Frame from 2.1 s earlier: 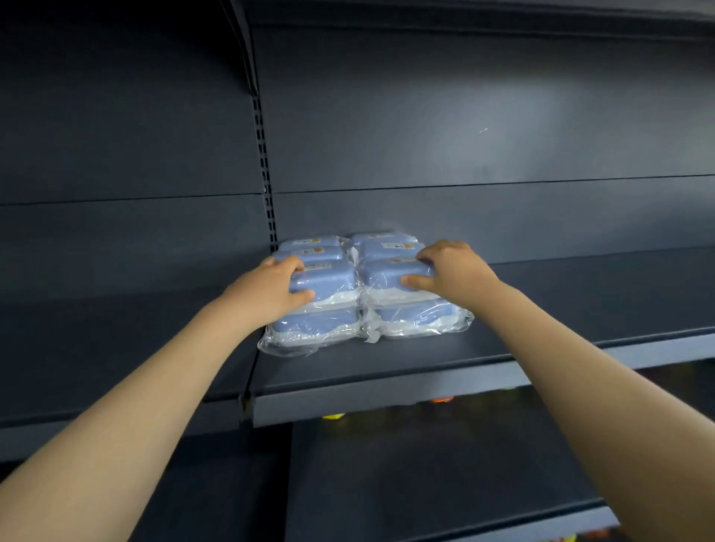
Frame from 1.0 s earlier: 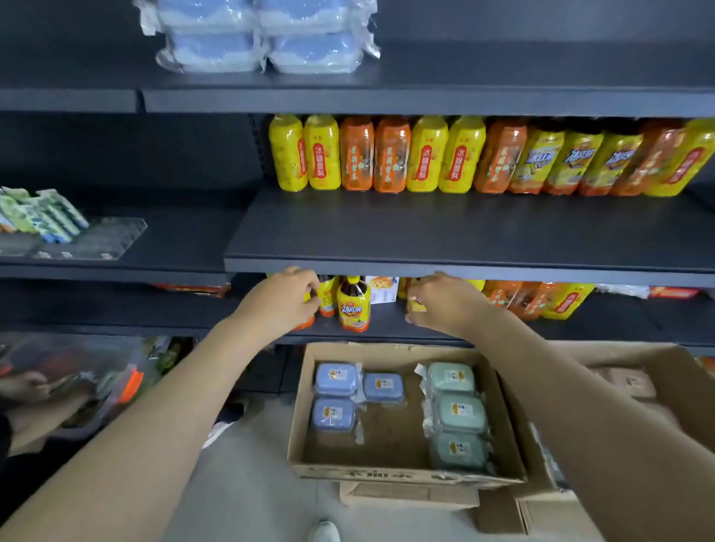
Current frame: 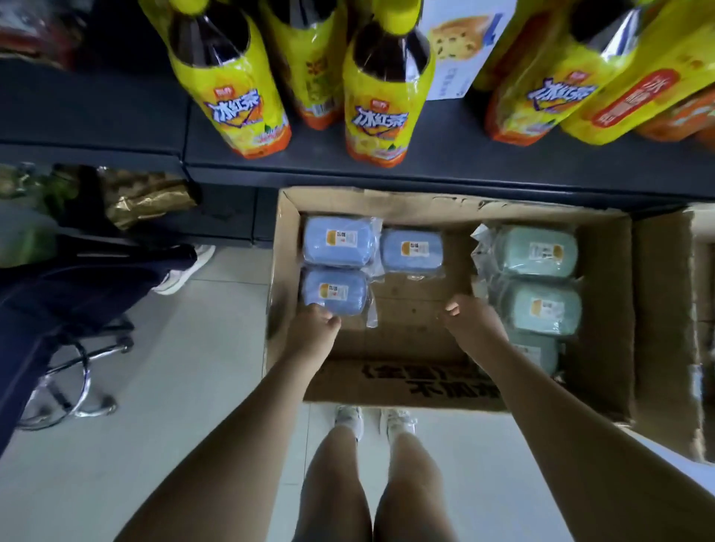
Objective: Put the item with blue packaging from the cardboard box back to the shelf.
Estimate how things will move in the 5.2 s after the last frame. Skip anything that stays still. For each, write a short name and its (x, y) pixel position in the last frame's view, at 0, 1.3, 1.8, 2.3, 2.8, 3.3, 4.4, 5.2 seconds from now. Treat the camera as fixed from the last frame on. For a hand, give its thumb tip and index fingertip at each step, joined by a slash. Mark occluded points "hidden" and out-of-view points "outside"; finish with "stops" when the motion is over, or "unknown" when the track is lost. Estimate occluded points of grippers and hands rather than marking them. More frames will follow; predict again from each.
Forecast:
blue soap box in clear wrap: (335, 292) (355, 314) (352, 315) (337, 296) hidden hidden hidden hidden
blue soap box in clear wrap: (411, 251) (411, 251) (433, 281) (516, 252) hidden hidden hidden hidden
left hand: (334, 318)/(330, 323) (353, 319)/(317, 307) (351, 323)/(314, 314) (339, 312)/(294, 277) unknown
right hand: (441, 312)/(445, 309) (417, 256)/(440, 254) (435, 284)/(465, 282) (521, 251)/(553, 270) unknown

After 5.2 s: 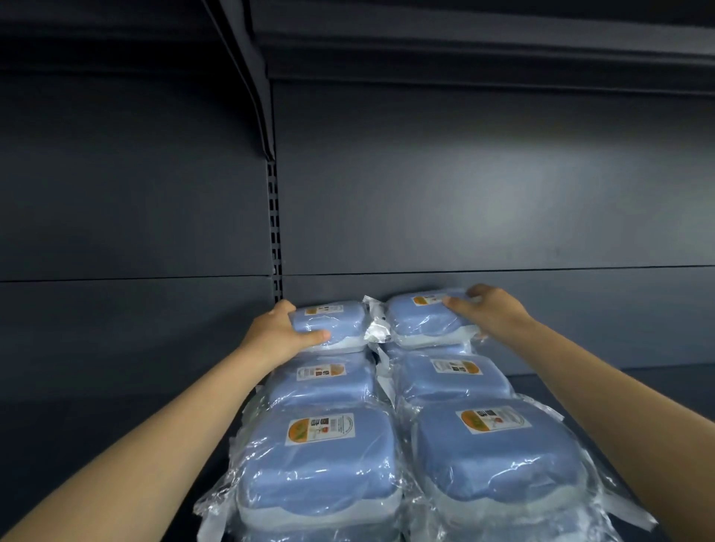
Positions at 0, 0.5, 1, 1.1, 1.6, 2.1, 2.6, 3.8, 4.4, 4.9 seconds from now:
left hand: (330, 332)/(305, 318) (333, 334)/(305, 313) (330, 313)/(307, 297) (333, 305)/(314, 295) outside/(483, 489) unknown
right hand: (444, 295)/(464, 298) (420, 322)/(440, 302) (430, 320)/(453, 310) (441, 319)/(462, 307) outside/(664, 429) unknown

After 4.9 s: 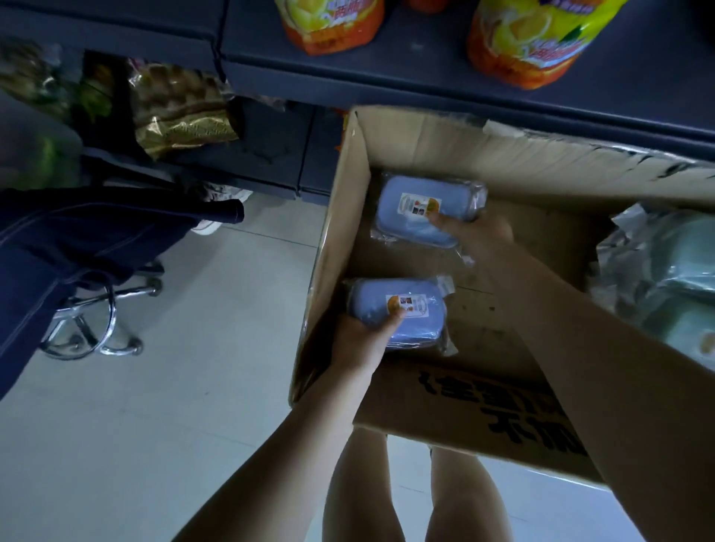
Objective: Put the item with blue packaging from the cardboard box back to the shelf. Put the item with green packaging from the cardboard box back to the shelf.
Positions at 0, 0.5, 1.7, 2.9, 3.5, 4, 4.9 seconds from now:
blue soap box in clear wrap: (398, 311) (399, 326) hidden hidden hidden hidden hidden
blue soap box in clear wrap: (425, 210) (600, 273) hidden hidden hidden hidden hidden
left hand: (399, 311)/(376, 314) (394, 313)/(365, 343) unknown
right hand: (429, 213)/(447, 224) (606, 273)/(633, 327) unknown

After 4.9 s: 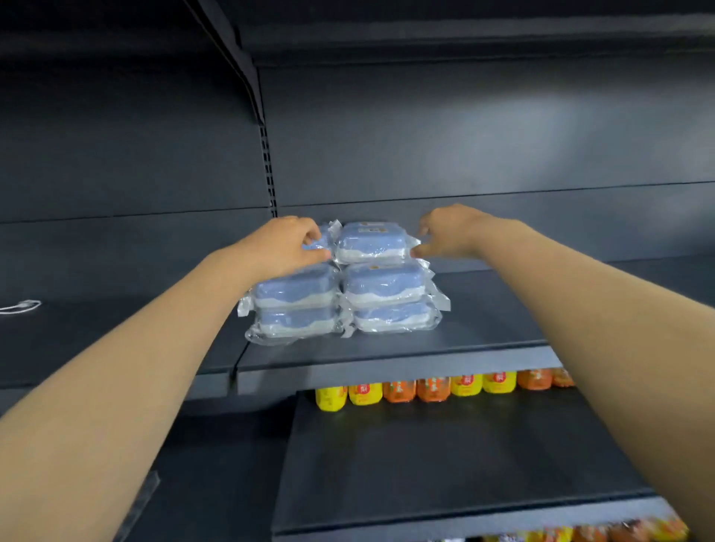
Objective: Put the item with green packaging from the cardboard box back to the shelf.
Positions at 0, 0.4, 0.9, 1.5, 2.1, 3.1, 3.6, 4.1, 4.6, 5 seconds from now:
left hand: (329, 252)/(317, 239) (486, 388)/(456, 367) outside outside outside outside outside outside outside outside
right hand: (409, 250)/(423, 236) (627, 388)/(609, 340) outside outside outside outside outside outside outside outside

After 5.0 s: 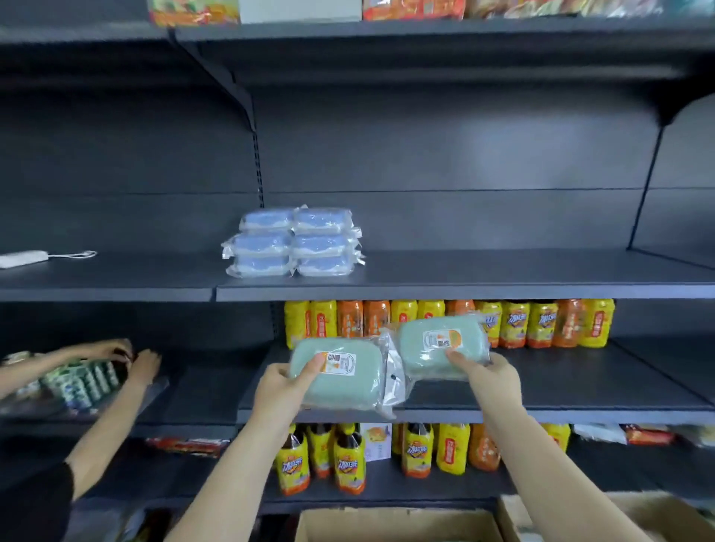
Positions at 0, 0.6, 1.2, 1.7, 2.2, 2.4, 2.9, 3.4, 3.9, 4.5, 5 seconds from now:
green soap box in clear wrap: (338, 372) (365, 249) (393, 254) (397, 255) (381, 247) (376, 245) (377, 246) (387, 240) (374, 244) stops
green soap box in clear wrap: (442, 345) (451, 250) (459, 255) (451, 255) (421, 247) (414, 244) (413, 244) (415, 242) stops
left hand: (324, 352)/(308, 371) (358, 226)/(339, 246) (385, 237)/(370, 249) (402, 249)/(389, 244) (380, 242)/(373, 237) (376, 241)/(370, 236) (376, 241)/(369, 236) (387, 236)/(382, 230) (391, 253)/(384, 251) (409, 409)/(400, 398) (437, 503)/(427, 498)
right hand: (450, 346)/(467, 355) (455, 248)/(467, 260) (465, 239)/(481, 258) (450, 254)/(455, 246) (419, 244)/(426, 238) (414, 242)/(420, 236) (412, 243)/(419, 236) (416, 243)/(423, 233) (440, 260)/(442, 252) (486, 442)/(488, 422) outside/(503, 536)

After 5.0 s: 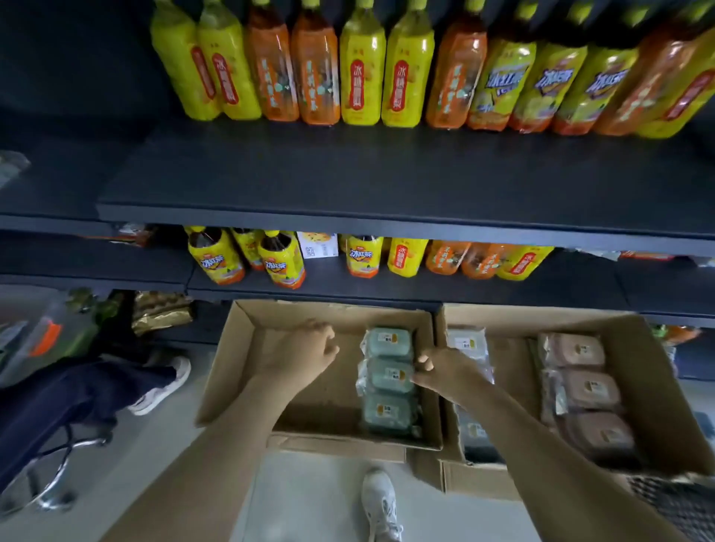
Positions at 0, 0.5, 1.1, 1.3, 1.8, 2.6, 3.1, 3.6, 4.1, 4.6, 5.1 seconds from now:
green soap box in clear wrap: (392, 375) (392, 375) (392, 375) (392, 374) (387, 374) (313, 326) (289, 265) outside outside outside outside
green soap box in clear wrap: (388, 411) (388, 411) (388, 416) (387, 415) (387, 416) (392, 353) (455, 254) outside outside outside outside
left hand: (339, 338)/(333, 328) (358, 375)/(355, 378) (372, 375)/(362, 383) (390, 374)/(380, 376) (380, 379)/(374, 378) (300, 326)/(290, 329) (249, 265)/(247, 270) outside outside outside outside
right hand: (405, 375)/(417, 364) (407, 406)/(411, 408) (389, 418)/(403, 419) (388, 413)/(408, 416) (391, 412)/(410, 415) (403, 348)/(417, 355) (482, 236)/(487, 260) outside outside outside outside

